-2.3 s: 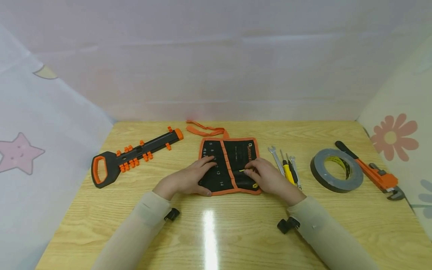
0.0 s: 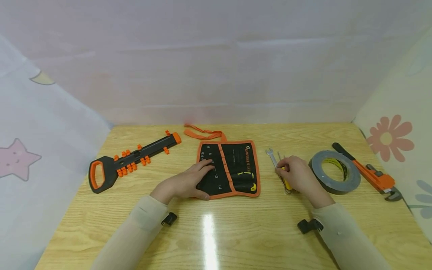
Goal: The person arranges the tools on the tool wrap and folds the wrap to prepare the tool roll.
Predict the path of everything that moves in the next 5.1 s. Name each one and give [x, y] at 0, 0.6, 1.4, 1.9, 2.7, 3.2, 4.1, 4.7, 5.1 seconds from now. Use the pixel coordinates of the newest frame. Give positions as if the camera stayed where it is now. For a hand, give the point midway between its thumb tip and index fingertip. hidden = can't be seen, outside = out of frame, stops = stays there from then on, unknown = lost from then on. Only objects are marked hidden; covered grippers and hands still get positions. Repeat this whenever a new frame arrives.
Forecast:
silver combination wrench: [275, 164] [275, 164] [273, 164] [272, 165] [262, 163] [254, 166] [246, 167] [242, 167] [242, 168]
right hand: [270, 170] [271, 172] [271, 172] [271, 170] [264, 164] [255, 168] [247, 168] [243, 167] [241, 167]

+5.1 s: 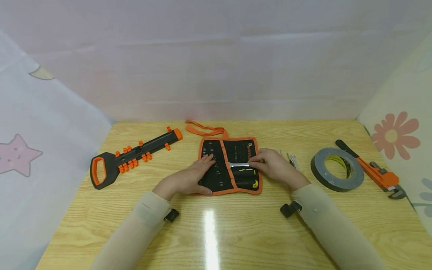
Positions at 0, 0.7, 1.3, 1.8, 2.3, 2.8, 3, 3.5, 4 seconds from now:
right hand: [243, 164] [249, 164] [256, 167] [256, 167] [251, 165] [242, 165] [239, 165] [240, 163] [254, 165]

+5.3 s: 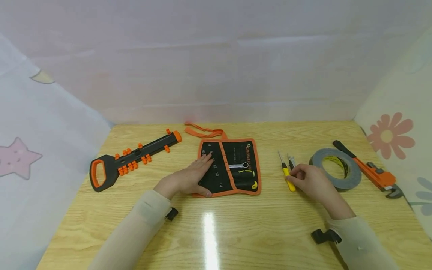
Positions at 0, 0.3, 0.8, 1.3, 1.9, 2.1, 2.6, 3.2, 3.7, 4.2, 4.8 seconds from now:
yellow-handled screwdriver: [286, 172] [285, 172] [284, 172] [284, 169] [280, 164] [278, 163] [271, 161] [262, 159] [255, 159] [251, 158] [246, 157]
right hand: [282, 178] [281, 178] [279, 179] [280, 176] [277, 169] [276, 165] [270, 162] [260, 160] [252, 160] [249, 159] [244, 157]

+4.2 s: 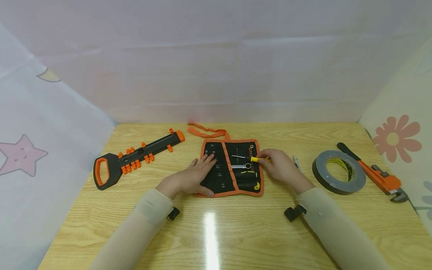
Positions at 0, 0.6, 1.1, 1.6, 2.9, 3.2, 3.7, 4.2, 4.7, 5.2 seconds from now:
yellow-handled screwdriver: [254, 159] [248, 158] [244, 157] [240, 158] stops
right hand: [252, 160] [246, 157] [244, 157] [240, 159] [235, 158] [234, 158] [234, 159] [236, 157] [244, 158] [258, 162]

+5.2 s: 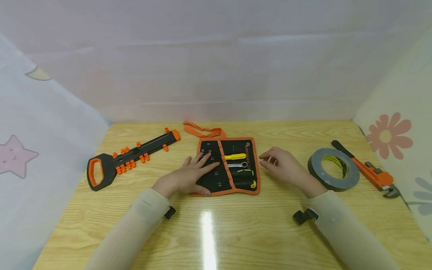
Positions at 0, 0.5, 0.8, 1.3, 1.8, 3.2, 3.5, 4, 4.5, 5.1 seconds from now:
slim black screwdriver: hidden hidden hidden [293, 168] [291, 172] [277, 159] [271, 155] [259, 152] [251, 150] [245, 150]
right hand: [255, 161] [271, 166] [277, 169] [286, 174] [288, 178] [276, 162] [270, 158] [258, 154] [250, 151] [242, 149]

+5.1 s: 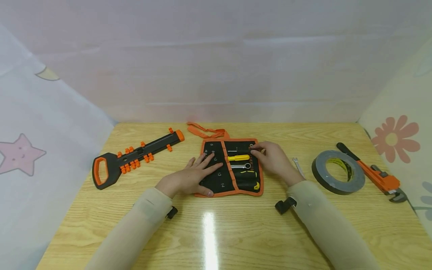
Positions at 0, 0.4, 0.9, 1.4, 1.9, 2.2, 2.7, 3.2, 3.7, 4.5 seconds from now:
slim black screwdriver: [248, 151] [245, 151] [241, 150] [238, 151] stops
right hand: [245, 150] [243, 150] [241, 149] [237, 150] [234, 150] [231, 151] [232, 150] [250, 151] [266, 156] [292, 171]

